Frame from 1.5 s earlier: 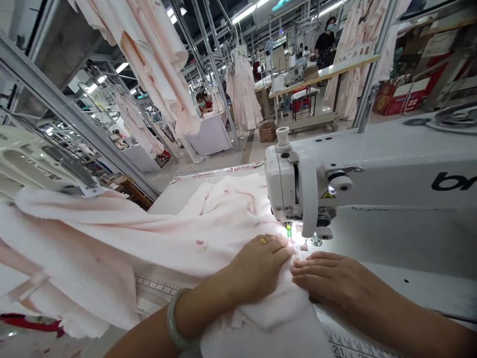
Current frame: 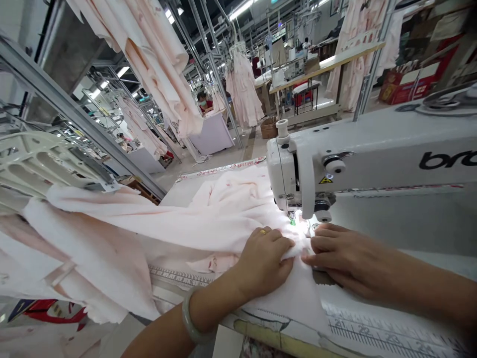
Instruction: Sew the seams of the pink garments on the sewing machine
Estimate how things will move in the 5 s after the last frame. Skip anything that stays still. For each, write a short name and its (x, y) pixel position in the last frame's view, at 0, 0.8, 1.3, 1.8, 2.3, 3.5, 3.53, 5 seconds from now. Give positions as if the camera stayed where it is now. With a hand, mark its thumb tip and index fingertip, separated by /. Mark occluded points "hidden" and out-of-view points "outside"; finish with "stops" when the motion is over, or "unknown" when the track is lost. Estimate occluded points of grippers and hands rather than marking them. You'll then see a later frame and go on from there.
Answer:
left hand: (290, 256)/(290, 256) (300, 258)/(302, 254) (293, 236)/(292, 242) (293, 243)/(300, 241) (294, 246)/(296, 241) (293, 266)/(296, 266) (292, 265)/(295, 265) (293, 253)/(288, 258)
right hand: (315, 263)/(308, 274) (311, 251)/(296, 245) (314, 238)/(306, 242) (311, 240)/(305, 246) (312, 241)/(299, 242) (319, 293)/(318, 306) (318, 292)/(317, 305) (308, 249)/(299, 251)

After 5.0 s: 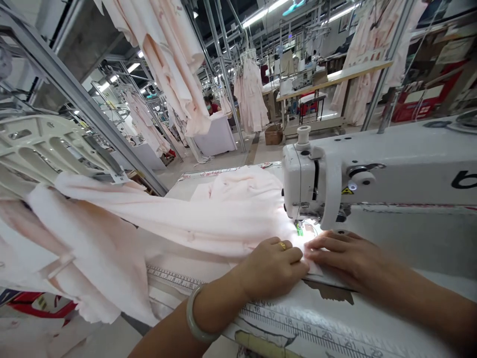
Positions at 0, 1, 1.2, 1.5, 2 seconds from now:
left hand: (299, 263)/(293, 268) (306, 270)/(298, 273) (308, 271)/(302, 272) (303, 274)/(306, 270) (297, 250)/(302, 246)
right hand: (317, 260)/(306, 261) (323, 291)/(320, 297) (326, 282)/(323, 289) (322, 270)/(311, 274) unknown

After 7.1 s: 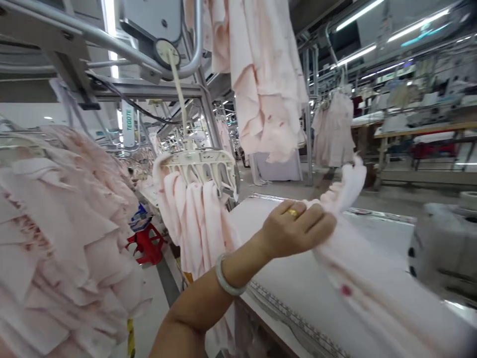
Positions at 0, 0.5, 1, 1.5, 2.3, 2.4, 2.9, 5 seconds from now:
small pink ruffled yoke piece: (361, 268) (317, 299) (321, 284) (327, 285) (326, 299) (326, 301) (327, 281) (296, 300)
left hand: (322, 221)/(327, 233) (331, 256)/(350, 268) (386, 335)/(407, 338) (402, 348)/(420, 346) (405, 325)/(433, 334) (406, 323)/(429, 331) (400, 320)/(433, 341) (354, 255)/(370, 261)

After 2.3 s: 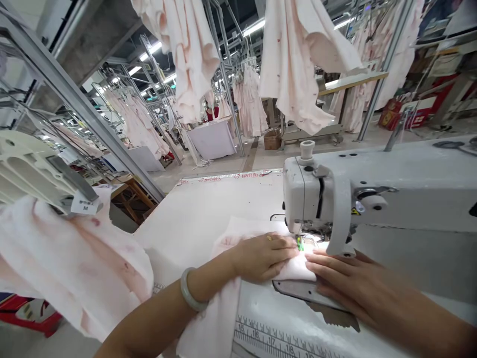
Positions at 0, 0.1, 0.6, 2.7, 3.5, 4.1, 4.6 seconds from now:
small pink ruffled yoke piece: (235, 273) (235, 275) (237, 252) (219, 280) (253, 303) (258, 308) (258, 299)
left hand: (285, 262)/(300, 258) (286, 261)/(298, 256) (284, 258)/(301, 261) (259, 215)/(270, 214) (300, 261)/(287, 251) (288, 270)/(304, 264) (289, 262)/(300, 258)
right hand: (319, 282)/(306, 274) (320, 281)/(307, 272) (323, 275)/(310, 261) unknown

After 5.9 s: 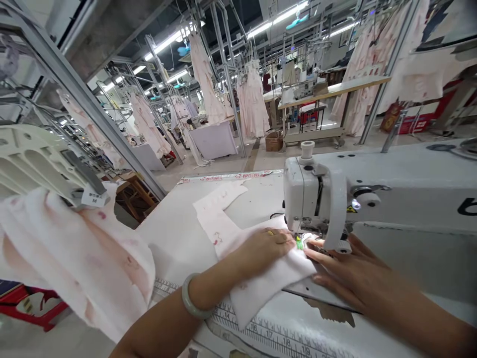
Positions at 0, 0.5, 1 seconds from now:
left hand: (285, 250)/(296, 251) (279, 245)/(290, 237) (222, 317)/(213, 326)

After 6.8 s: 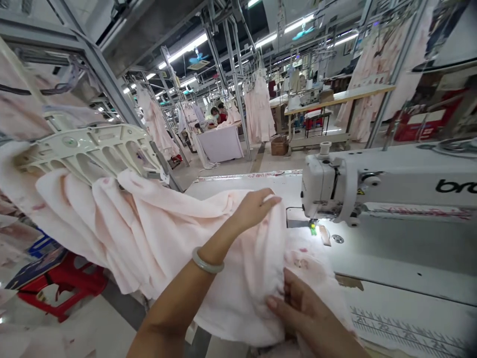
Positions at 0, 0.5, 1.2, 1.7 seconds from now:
large pink fleece garment: (224, 259) (253, 268) (248, 248) (243, 244)
left hand: (281, 197)/(272, 207) (312, 234)/(300, 233) (311, 238)/(306, 239) (308, 238)/(304, 241)

